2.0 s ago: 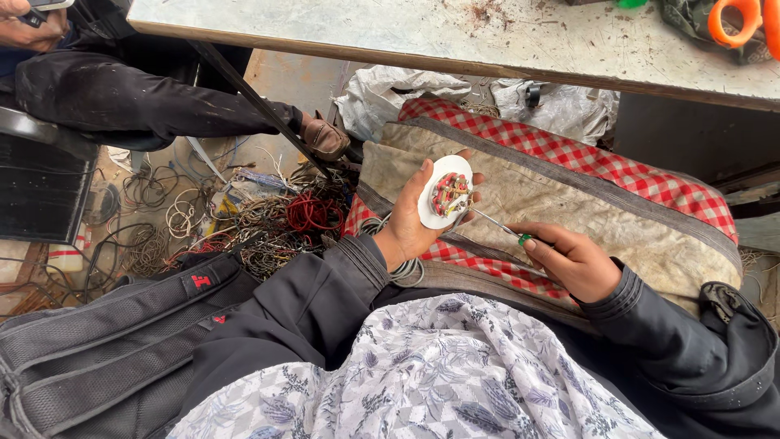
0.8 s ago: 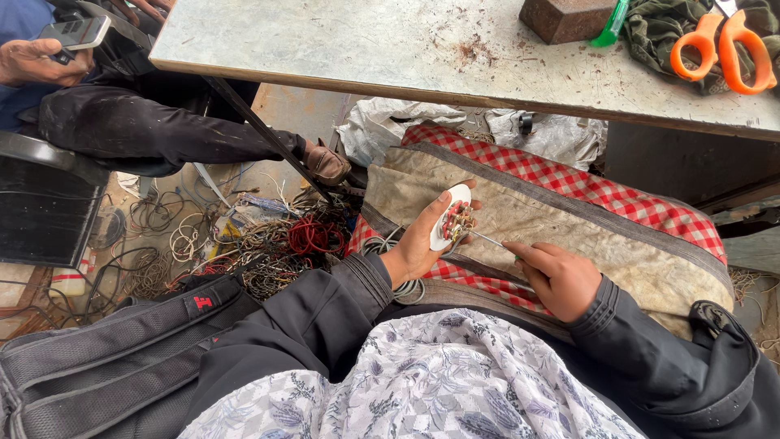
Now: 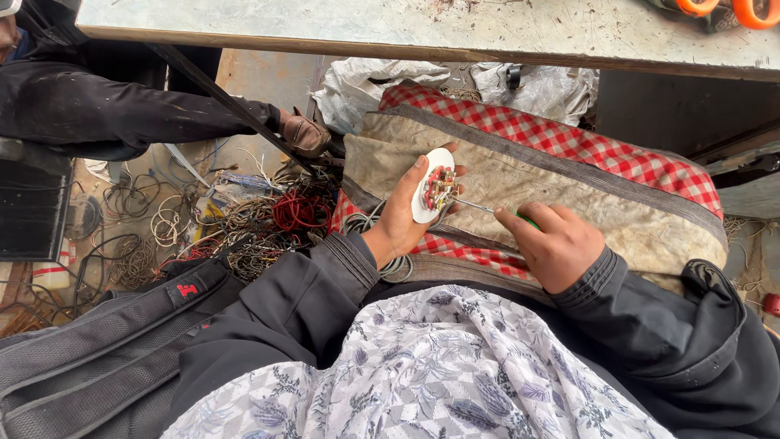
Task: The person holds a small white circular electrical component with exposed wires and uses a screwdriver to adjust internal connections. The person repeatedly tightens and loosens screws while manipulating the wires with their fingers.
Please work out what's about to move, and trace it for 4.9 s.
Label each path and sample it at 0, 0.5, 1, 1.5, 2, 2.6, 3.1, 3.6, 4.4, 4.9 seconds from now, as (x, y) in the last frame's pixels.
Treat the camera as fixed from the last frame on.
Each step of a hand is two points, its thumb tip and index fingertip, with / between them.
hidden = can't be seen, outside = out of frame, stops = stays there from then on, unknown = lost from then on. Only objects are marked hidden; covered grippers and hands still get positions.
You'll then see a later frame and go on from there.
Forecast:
white round electrical component: (434, 185) (434, 176) (472, 205) (472, 207) (473, 206) (463, 205) stops
green-handled screwdriver: (509, 216) (509, 205) (506, 232) (507, 234) (504, 245) (499, 244) (499, 240) (494, 247) (498, 244) (501, 249)
left hand: (419, 158)/(453, 149) (410, 152)/(452, 137) (446, 167)/(496, 171) (450, 167)/(497, 173) (453, 168)/(499, 171) (442, 161)/(489, 173) stops
right hand: (517, 236)/(502, 214) (526, 225)/(513, 204) (501, 231)/(500, 213) (500, 233)/(498, 214) (501, 240)/(493, 218) (499, 237)/(491, 219) (492, 236)/(486, 213) (493, 238)/(487, 216) (495, 232)/(490, 212) (503, 237)/(486, 217)

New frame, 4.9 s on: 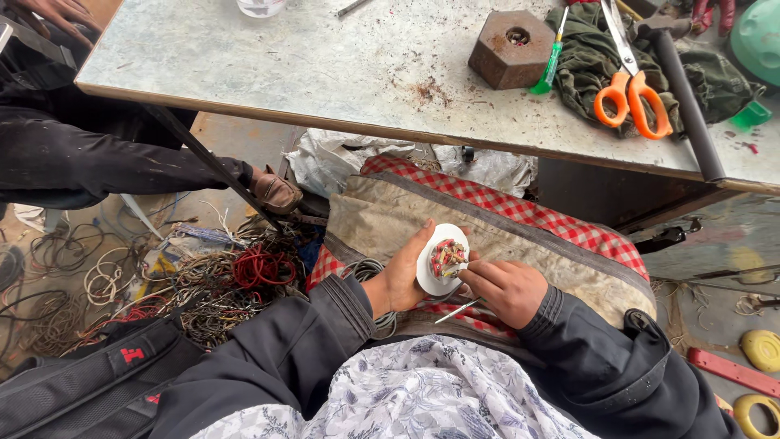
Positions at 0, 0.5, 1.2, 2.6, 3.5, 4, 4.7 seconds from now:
white round electrical component: (442, 259) (441, 255) (442, 254) (431, 242) (432, 247) (435, 249) (436, 252)
green-handled screwdriver: (473, 302) (474, 287) (538, 63) (500, 245) (459, 276) (468, 276) (490, 253)
grey wire: hidden hidden hidden (464, 261) hidden hidden (467, 282)
left hand: (424, 220)/(463, 233) (422, 216)/(463, 229) (424, 215)/(462, 228) (410, 208)/(452, 204) (410, 210)/(451, 214) (417, 213)/(457, 218) (415, 211)/(461, 221)
right hand: (474, 291)/(460, 272) (469, 284)/(464, 264) (535, 60)/(538, 61) (474, 248)/(464, 245) (450, 280)/(443, 256) (454, 274)/(455, 259) (474, 258)/(467, 254)

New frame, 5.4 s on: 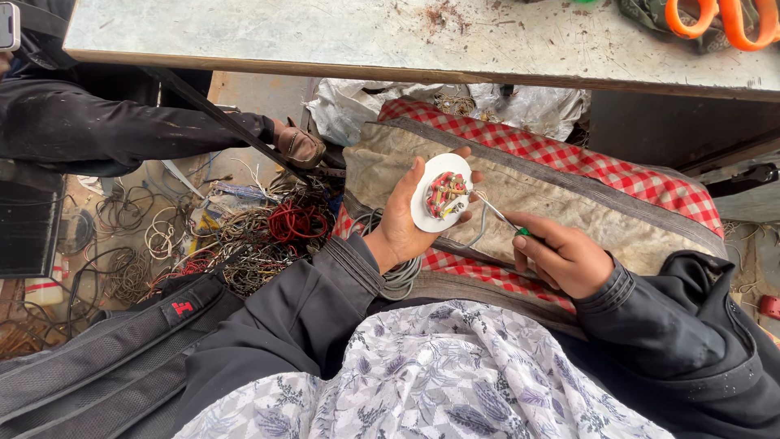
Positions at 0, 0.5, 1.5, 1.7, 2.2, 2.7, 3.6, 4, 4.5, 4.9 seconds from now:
white round electrical component: (441, 193) (445, 193) (448, 196) (445, 192) (445, 193) (447, 196) (446, 197) (450, 204) (450, 203) (454, 208)
grey wire: (481, 232) (481, 234) (479, 237) (477, 236) (478, 236) (476, 237) (476, 238) (474, 241) stops
left hand: (413, 157)/(465, 155) (423, 163)/(466, 153) (435, 170)/(469, 155) (423, 164)/(462, 151) (424, 164)/(463, 153) (435, 175)/(466, 154) (432, 180)/(461, 155) (447, 193)/(467, 165) stops
right hand: (520, 244)/(504, 222) (527, 234)/(502, 224) (528, 229)/(509, 213) (534, 221)/(510, 217) (529, 222)/(505, 220) (529, 220)/(500, 224) (530, 221)/(498, 227) (525, 229)/(500, 231) (515, 236)/(505, 217) (514, 235)/(508, 217)

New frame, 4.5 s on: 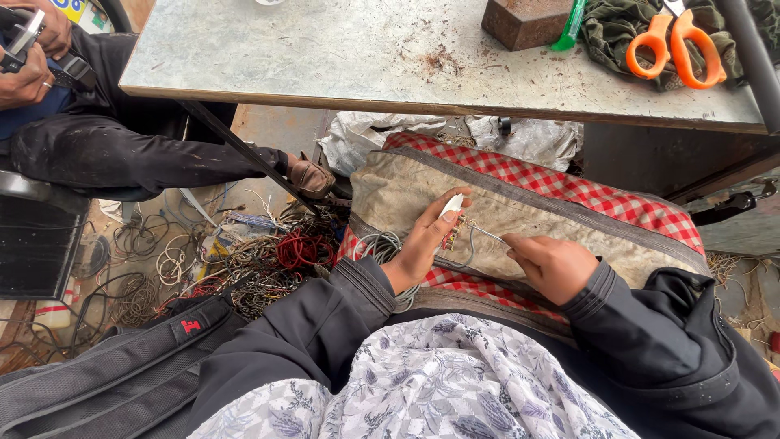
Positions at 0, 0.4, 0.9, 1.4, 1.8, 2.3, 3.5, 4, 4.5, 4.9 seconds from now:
white round electrical component: (451, 222) (454, 227) (465, 242) (465, 247) (468, 245) (467, 244) (447, 226) (448, 228) (445, 222) (438, 216)
green-handled screwdriver: (507, 244) (510, 244) (500, 250) (489, 266) (500, 253) (500, 253) (511, 244) (504, 239) (502, 240) (510, 246)
grey wire: (469, 260) (472, 264) (474, 283) (472, 287) (472, 287) (472, 285) (470, 268) (469, 271) (469, 266) (468, 260)
left hand: (451, 213)/(467, 193) (452, 211)/(468, 193) (448, 204)/(490, 213) (456, 206)/(495, 223) (454, 203)/(494, 221) (462, 210)/(494, 219) (423, 188)/(467, 187) (427, 189)/(473, 193) (423, 189)/(463, 189) (416, 186)/(458, 177)
right hand: (512, 255)/(502, 237) (511, 254)/(506, 236) (491, 256)/(496, 241) (494, 270)/(491, 248) (498, 260)/(498, 243) (495, 261)/(495, 243) (510, 258)/(505, 235) (504, 255)/(499, 231) (502, 254)/(498, 229) (516, 254)/(498, 235)

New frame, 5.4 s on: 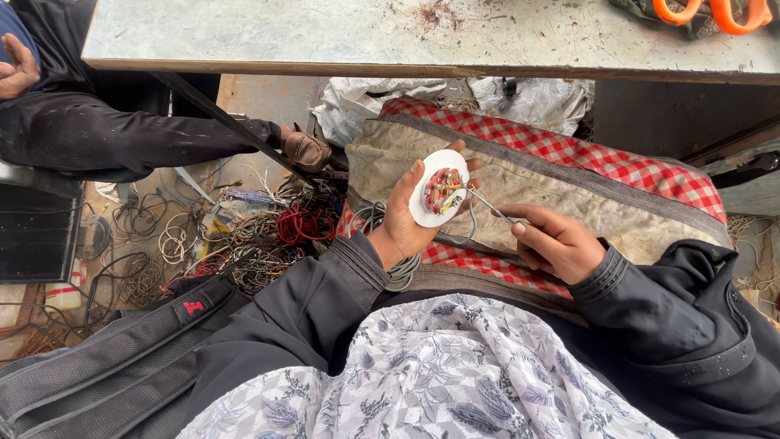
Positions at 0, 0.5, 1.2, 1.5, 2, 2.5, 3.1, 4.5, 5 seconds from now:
left hand: (415, 158)/(461, 143) (423, 162)/(461, 145) (434, 175)/(463, 152) (445, 184)/(470, 160) (446, 184)/(469, 164) (430, 171)/(468, 162) (429, 173)/(471, 161) (427, 169)/(467, 158) (431, 170)/(468, 156)
right hand: (519, 226)/(498, 212) (521, 222)/(501, 212) (523, 221)/(495, 215) (518, 230)/(501, 215) (514, 236)/(500, 210) (526, 232)/(517, 203) (517, 235)/(508, 211) stops

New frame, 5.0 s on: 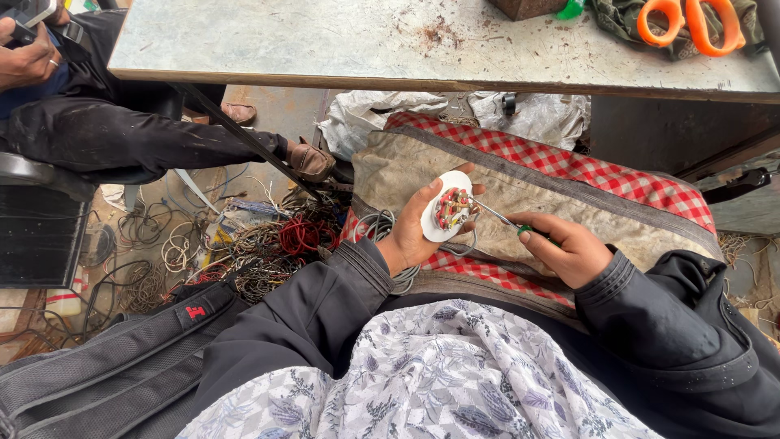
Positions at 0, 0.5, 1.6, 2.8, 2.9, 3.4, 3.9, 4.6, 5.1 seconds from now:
white round electrical component: (447, 206) (450, 210) (452, 214) (451, 214) (451, 213) (452, 213) (460, 224) (462, 230) (464, 231)
green-handled screwdriver: (517, 227) (520, 227) (510, 223) (514, 228) (514, 222) (522, 228) (519, 228) (497, 238) (496, 240)
left hand: (434, 180)/(469, 168) (434, 181)/(472, 171) (450, 189)/(478, 180) (450, 189)/(474, 177) (452, 189)/(475, 178) (447, 184)/(478, 179) (453, 187)/(495, 193) (453, 186)/(497, 201) (455, 186)/(500, 204)
right hand: (524, 237)/(508, 219) (526, 239)/(511, 221) (527, 246)/(512, 218) (524, 244)/(516, 221) (532, 245)/(515, 218) (526, 241)/(521, 217) (502, 235)/(516, 220) (493, 245)/(491, 223) (493, 250)/(492, 222)

